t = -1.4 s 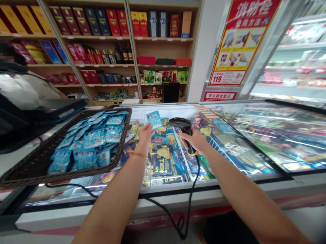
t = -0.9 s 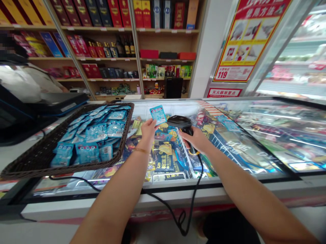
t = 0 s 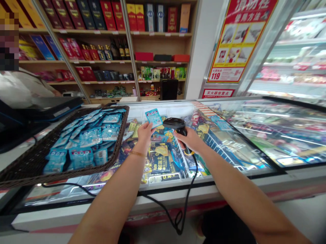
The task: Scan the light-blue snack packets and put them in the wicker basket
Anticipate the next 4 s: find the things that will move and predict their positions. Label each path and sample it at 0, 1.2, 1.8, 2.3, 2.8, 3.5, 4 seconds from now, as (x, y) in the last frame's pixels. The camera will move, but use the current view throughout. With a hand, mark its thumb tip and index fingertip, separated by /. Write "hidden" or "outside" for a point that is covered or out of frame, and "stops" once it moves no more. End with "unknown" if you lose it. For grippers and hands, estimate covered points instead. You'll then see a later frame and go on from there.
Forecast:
black corded barcode scanner: (178, 127) (231, 120) (180, 120) (180, 128) (180, 127) (181, 126) (179, 127)
light-blue snack packet: hidden hidden hidden hidden (117, 111) (154, 118) (157, 117)
left hand: (153, 123)/(152, 123) (205, 122)/(203, 120) (129, 112)/(127, 110) (117, 122)/(109, 120) (113, 114)/(112, 114) (155, 118)/(154, 119) (158, 120)/(157, 120)
right hand: (173, 135)/(178, 136) (222, 122)/(227, 125) (173, 125)/(177, 126) (173, 132)/(177, 132) (173, 133)/(179, 133) (175, 131)/(180, 132) (173, 134)/(179, 135)

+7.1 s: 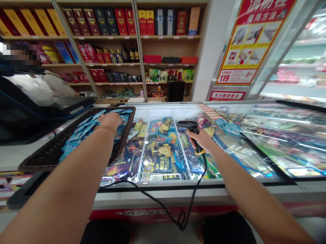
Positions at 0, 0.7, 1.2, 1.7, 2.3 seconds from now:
light-blue snack packet: hidden (154, 103) (168, 123) (167, 120) (168, 119)

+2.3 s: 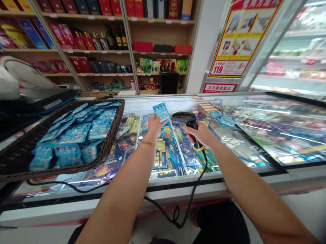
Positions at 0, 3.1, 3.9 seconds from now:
left hand: (162, 113)/(161, 115) (107, 111)/(107, 101) unknown

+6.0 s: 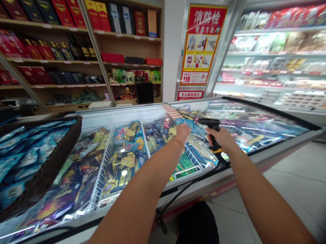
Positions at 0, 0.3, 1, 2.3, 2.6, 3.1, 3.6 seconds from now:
black corded barcode scanner: (211, 127) (199, 127) (143, 129) (147, 133) (145, 133) (143, 134) (142, 135)
light-blue snack packet: hidden hidden hidden (102, 117) (114, 130) (118, 127) (118, 129)
right hand: (205, 129)/(209, 132) (194, 130)/(198, 133) (136, 133)/(144, 134) (139, 138)/(146, 138) (138, 139)/(145, 138) (137, 141)/(144, 139) (135, 142)/(143, 141)

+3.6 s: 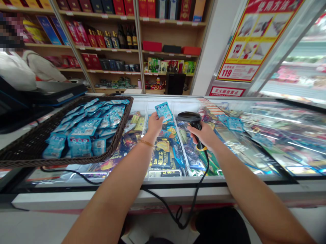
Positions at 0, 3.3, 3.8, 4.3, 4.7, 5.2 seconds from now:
black corded barcode scanner: (192, 121) (198, 120) (198, 121) (200, 121) (199, 121) (196, 121)
light-blue snack packet: hidden (122, 102) (139, 106) (157, 109) (171, 113) (174, 113)
left hand: (165, 116)/(164, 115) (119, 100)/(114, 102) unknown
right hand: (185, 127)/(191, 128) (191, 124)/(196, 125) stops

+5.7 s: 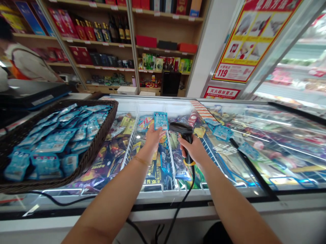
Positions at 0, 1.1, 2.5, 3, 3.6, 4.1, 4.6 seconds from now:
black corded barcode scanner: (184, 134) (197, 131) (195, 135) (234, 124) (236, 125) (199, 133) (201, 133)
light-blue snack packet: (161, 121) (169, 119) (170, 117) (205, 115) hidden hidden hidden
left hand: (165, 126)/(161, 124) (173, 123)/(168, 122) (170, 121)/(169, 121) (202, 117)/(201, 116) (199, 119)/(198, 119) (114, 108)/(117, 105) (100, 118)/(98, 116)
right hand: (177, 138)/(181, 138) (191, 136)/(194, 137) (189, 141)/(194, 143) (224, 125)/(228, 129) (225, 125)/(230, 129) (193, 139)/(198, 140) (194, 139)/(200, 140)

